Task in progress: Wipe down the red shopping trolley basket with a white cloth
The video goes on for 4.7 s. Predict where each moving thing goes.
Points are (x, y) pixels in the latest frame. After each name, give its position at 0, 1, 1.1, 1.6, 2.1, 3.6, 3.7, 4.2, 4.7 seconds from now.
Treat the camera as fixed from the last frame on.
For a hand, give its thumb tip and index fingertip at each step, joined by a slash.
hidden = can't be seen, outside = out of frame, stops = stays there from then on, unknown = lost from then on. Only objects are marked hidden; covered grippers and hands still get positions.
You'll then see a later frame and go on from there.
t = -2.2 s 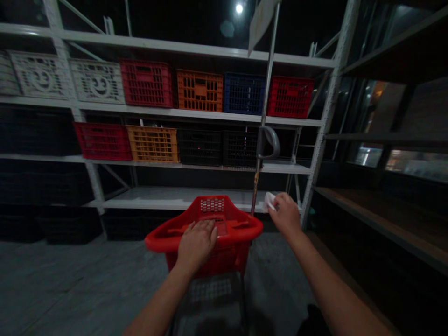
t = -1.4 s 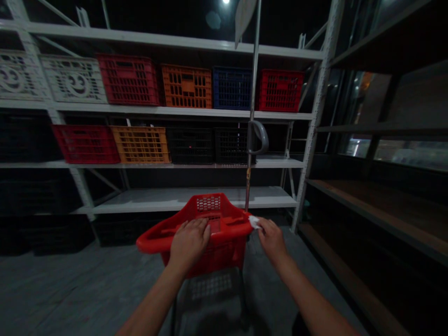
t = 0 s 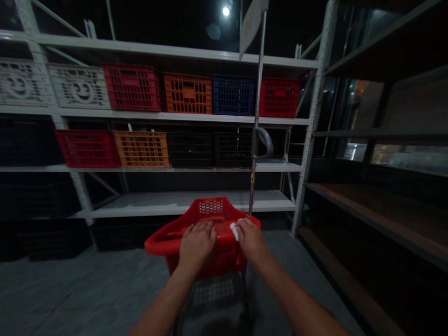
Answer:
red shopping trolley: (211, 240) (210, 241) (208, 240) (207, 244) (212, 245) (221, 253) (223, 253) (229, 256) (230, 256)
white cloth: (234, 231) (258, 221) (254, 216) (249, 225) (248, 232) (228, 253) (224, 253) (211, 257) (193, 239)
left hand: (214, 230)/(214, 222) (214, 233)/(212, 224) (213, 232)/(211, 223) (199, 237)/(203, 228) (193, 234)/(199, 226) (189, 266)/(191, 269) (184, 264)/(187, 266) (199, 252)/(190, 257) (185, 246)/(177, 251)
right hand: (238, 226)/(233, 227) (258, 216)/(254, 214) (255, 215)/(252, 214) (250, 225)/(246, 228) (252, 229)/(246, 230) (231, 249)/(223, 249) (226, 252)/(219, 252) (218, 254)/(212, 256) (192, 230)/(191, 233)

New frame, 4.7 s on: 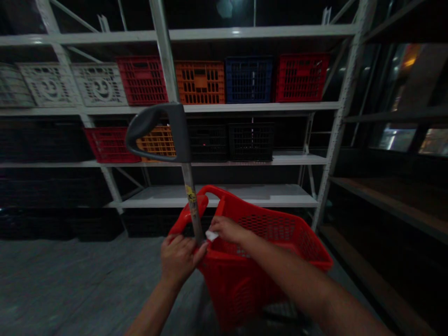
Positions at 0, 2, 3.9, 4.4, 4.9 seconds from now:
white cloth: (211, 235) (218, 211) hidden (249, 335) (258, 320)
right hand: (211, 226)/(210, 229) (217, 210)/(216, 212) (255, 210)/(256, 213) (255, 249)/(252, 239) (267, 298)/(261, 296)

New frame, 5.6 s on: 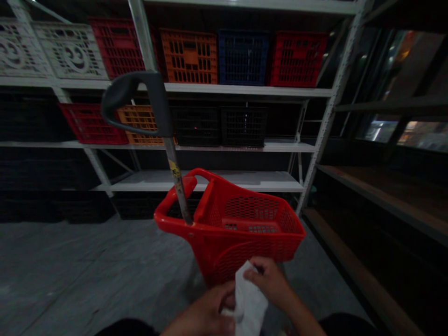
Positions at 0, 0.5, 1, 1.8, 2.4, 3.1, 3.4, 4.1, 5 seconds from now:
red shopping trolley: (232, 230) (232, 230) (232, 230) (232, 229) (229, 229) (229, 228) (227, 229) (227, 229) (220, 225)
white cloth: (249, 301) (217, 294) (233, 235) (228, 230) (227, 232) (222, 230) (233, 233) (280, 241) (265, 254)
left hand: (229, 327)/(249, 290) (224, 283)/(228, 282) (186, 238)/(184, 227) (191, 209)/(181, 214) (188, 208)/(177, 212) (187, 206)/(177, 211) (186, 206)/(176, 210) (184, 204)/(175, 206) (220, 224)/(217, 226)
right hand: (246, 274)/(250, 279) (217, 327)/(217, 301) (242, 247)/(227, 239) (230, 232)/(222, 230) (228, 230)/(223, 233) (228, 230)/(221, 233) (237, 230)/(232, 235) (281, 240)/(276, 237) (269, 254)/(262, 254)

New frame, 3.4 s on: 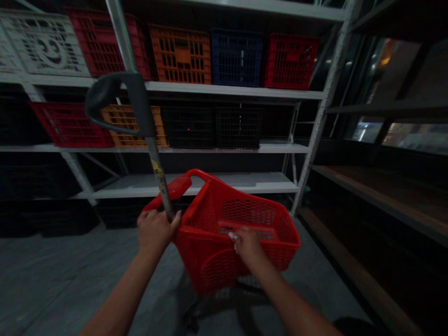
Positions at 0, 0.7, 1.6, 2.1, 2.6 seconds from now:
red shopping trolley: (226, 235) (226, 235) (218, 231) (217, 229) (216, 225)
white cloth: (233, 239) (281, 244) (267, 259) (257, 269) (264, 252)
left hand: (181, 213)/(170, 218) (179, 210)/(169, 213) (218, 231)/(215, 233) (237, 240)/(232, 246) (239, 244)/(239, 249)
right hand: (237, 236)/(232, 242) (283, 243)/(277, 241) (271, 260)/(264, 260) (264, 267)/(258, 269) (270, 254)/(265, 256)

